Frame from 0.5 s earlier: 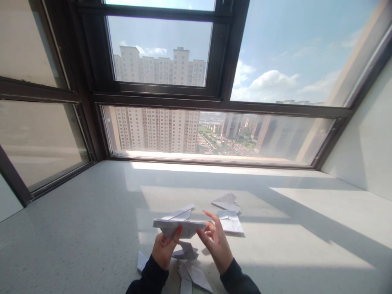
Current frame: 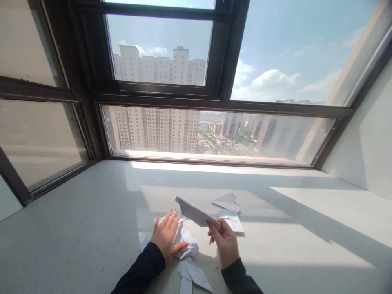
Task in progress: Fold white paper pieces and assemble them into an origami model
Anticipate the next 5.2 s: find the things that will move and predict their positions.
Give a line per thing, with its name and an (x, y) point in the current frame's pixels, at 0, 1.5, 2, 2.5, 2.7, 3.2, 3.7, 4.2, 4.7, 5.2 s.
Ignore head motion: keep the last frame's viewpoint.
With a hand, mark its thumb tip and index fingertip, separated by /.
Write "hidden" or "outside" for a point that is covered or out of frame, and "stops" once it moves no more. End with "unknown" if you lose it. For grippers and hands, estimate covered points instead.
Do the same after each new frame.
long folded paper boat: (196, 214) (195, 214) (184, 216) (193, 234) (192, 233) (179, 219) (188, 227) (193, 233) (192, 232) (191, 236)
folded paper boat: (181, 219) (173, 219) (189, 225) (192, 236) (192, 235) hidden hidden hidden hidden hidden
V-shaped folded paper piece: (189, 247) (189, 247) (189, 247) (189, 247) (189, 247) (186, 254) (180, 272) stops
left hand: (186, 244)/(181, 217) (170, 219)/(169, 212) (176, 225)/(180, 221) (182, 231)/(183, 236) (181, 229)/(183, 228) (172, 221)/(175, 219) (178, 228)/(183, 226) (183, 233)/(188, 233) (183, 236)/(187, 234) (184, 237)/(181, 237)
right hand: (208, 224)/(208, 226) (209, 224)/(208, 226) (202, 228)/(203, 233) (197, 235)/(198, 239) (200, 232)/(197, 235) (193, 240)/(190, 237) (200, 232)/(206, 213) (198, 233)/(195, 223) (197, 234)/(194, 230) (197, 234)/(196, 240)

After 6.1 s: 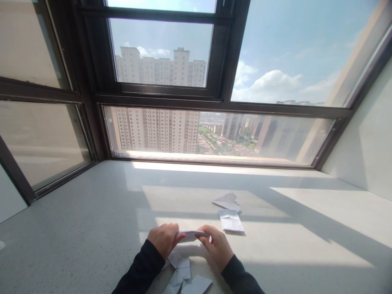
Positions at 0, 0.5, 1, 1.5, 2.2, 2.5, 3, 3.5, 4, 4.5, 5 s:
long folded paper boat: (190, 235) (191, 237) (190, 236) (190, 237) (190, 237) (192, 236) (203, 242) (234, 242) (235, 242) (238, 241) (238, 241)
left hand: (183, 235)/(174, 238) (181, 234)/(175, 240) (183, 233)/(175, 240) (183, 235)/(175, 242) (181, 234)/(175, 240) (182, 233)/(176, 241) (183, 235)/(175, 246) (182, 234)/(176, 248) (181, 233)/(175, 248) (180, 232)/(175, 246) (182, 233)/(178, 248)
right hand: (202, 237)/(198, 241) (202, 238)/(198, 242) (200, 237)/(198, 241) (201, 239)/(198, 242) (200, 240)/(197, 242) (198, 232)/(203, 238) (218, 233)/(221, 238) (246, 236)/(247, 237) (249, 233)/(255, 234) outside/(183, 255) (181, 277)/(183, 257)

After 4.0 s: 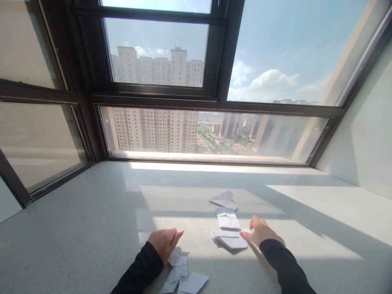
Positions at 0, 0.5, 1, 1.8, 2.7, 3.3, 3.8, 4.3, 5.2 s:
V-shaped folded paper piece: (178, 269) (178, 269) (177, 261) (190, 241) (187, 230) (186, 231) (186, 231) (187, 228) (191, 229)
V-shaped folded paper piece: hidden hidden hidden (153, 274) (153, 274) (153, 274) (153, 274) (156, 274) (179, 229)
left hand: (179, 232)/(173, 247) (177, 230)/(173, 245) (180, 231)/(176, 246) (172, 278)/(179, 250) (174, 253)/(166, 244) outside/(161, 263) (161, 288)/(160, 252) (159, 280)/(161, 248) (186, 234)/(183, 221)
right hand: (246, 230)/(251, 230) outside/(180, 253) (178, 275)/(181, 255) (194, 231)/(198, 238) (191, 231)/(196, 236) (188, 236)/(192, 237) (188, 237)/(192, 238) (190, 234)/(191, 232) (189, 235)/(189, 237)

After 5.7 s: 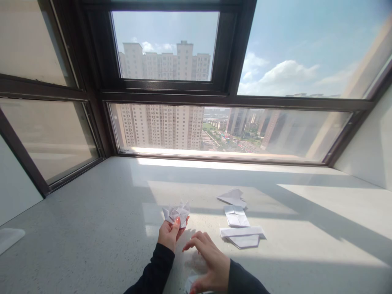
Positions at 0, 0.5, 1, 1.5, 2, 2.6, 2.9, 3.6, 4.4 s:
V-shaped folded paper piece: (180, 214) (181, 213) (191, 216) hidden hidden hidden hidden hidden hidden
V-shaped folded paper piece: (173, 216) (174, 216) (181, 220) stops
V-shaped folded paper piece: (192, 283) (192, 267) (191, 235) (204, 221) (198, 224) (197, 225) (197, 225) (198, 224) (197, 222)
left hand: (182, 219)/(182, 216) (183, 218)/(182, 215) (192, 224)/(191, 221) (190, 224)/(193, 218) (187, 223)/(195, 220) (195, 231)/(197, 220) (195, 230)/(197, 219) (196, 235)/(197, 223) (193, 230)/(195, 221)
right hand: (187, 285)/(187, 252) (189, 259)/(192, 260) (200, 231)/(204, 239) (201, 228)/(202, 228) (196, 235)/(195, 233) (194, 237)/(195, 241) (194, 237)/(194, 242) (197, 234)/(195, 239) (197, 232)/(196, 239)

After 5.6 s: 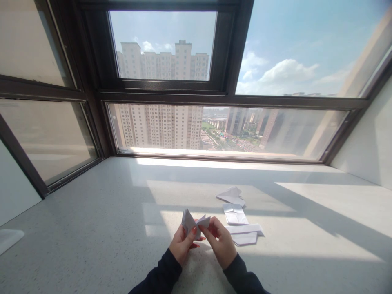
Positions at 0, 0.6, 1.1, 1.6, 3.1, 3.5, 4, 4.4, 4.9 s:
V-shaped folded paper piece: (195, 225) (194, 225) (190, 232) (189, 233) (205, 280) (255, 279) (261, 271) (260, 268) (260, 268)
left hand: (195, 229)/(197, 222) (196, 230)/(198, 225) (192, 226)/(187, 218) (188, 227)/(186, 221) (179, 220)/(179, 216) (182, 226)/(183, 219) (182, 227)/(182, 218) (183, 228)/(184, 219) (181, 223)/(183, 221)
right hand: (201, 227)/(202, 230) (202, 225)/(206, 215) (197, 233)/(200, 240) (197, 235)/(200, 242) (208, 271)/(211, 276) (254, 267)/(260, 275) (266, 259)/(266, 255) (269, 255)/(262, 251) (197, 267)/(186, 259)

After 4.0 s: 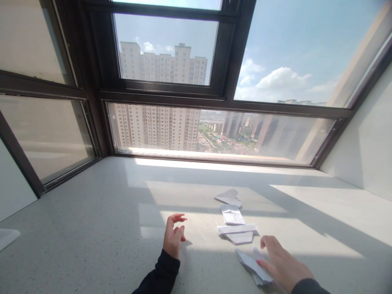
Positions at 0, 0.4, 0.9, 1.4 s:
left hand: (182, 227)/(181, 218) (183, 228)/(184, 219) (181, 223)/(183, 220) (178, 225)/(179, 225)
right hand: (261, 257)/(261, 254) (264, 253)/(257, 249) (196, 265)/(185, 258) (196, 254)/(188, 258)

